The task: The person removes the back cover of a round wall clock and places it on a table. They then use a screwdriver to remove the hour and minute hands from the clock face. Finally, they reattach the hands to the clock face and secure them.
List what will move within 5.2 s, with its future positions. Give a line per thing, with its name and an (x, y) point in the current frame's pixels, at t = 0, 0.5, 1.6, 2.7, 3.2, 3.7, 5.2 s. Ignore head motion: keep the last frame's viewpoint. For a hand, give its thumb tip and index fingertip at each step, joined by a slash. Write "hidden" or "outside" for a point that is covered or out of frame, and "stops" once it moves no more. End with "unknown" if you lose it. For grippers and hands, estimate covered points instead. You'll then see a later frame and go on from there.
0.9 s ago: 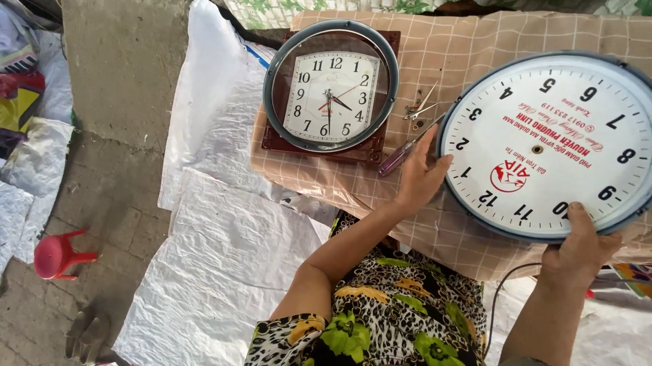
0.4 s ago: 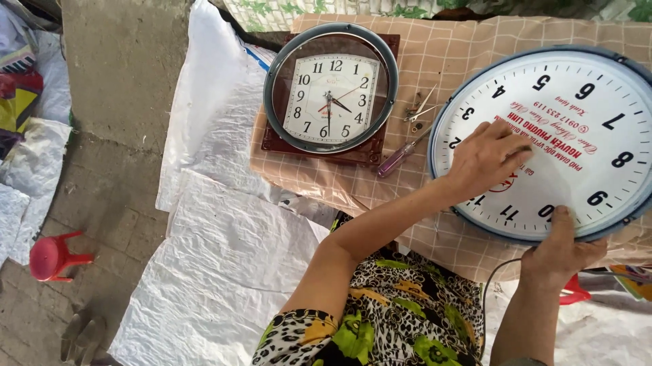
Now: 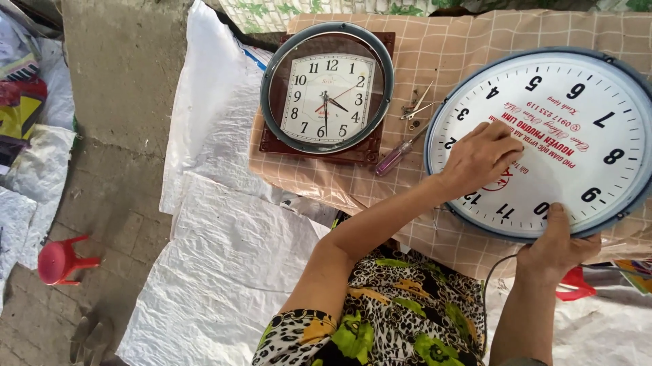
large round white clock with blue rim: (534, 145) (528, 149) (547, 158) (578, 152) (570, 150) (474, 124) (372, 145)
left hand: (521, 150)/(519, 148) (506, 156)/(508, 153) (471, 134)/(467, 140) (434, 142)/(436, 147) (429, 135)/(437, 137) (398, 149)/(399, 123) (299, 133)/(304, 107)
right hand: (554, 205)/(582, 198) (547, 208)/(579, 213) (563, 217)/(597, 226) (594, 221)/(626, 206) (581, 217)/(611, 201) (490, 211)/(514, 179) (465, 162)/(463, 152)

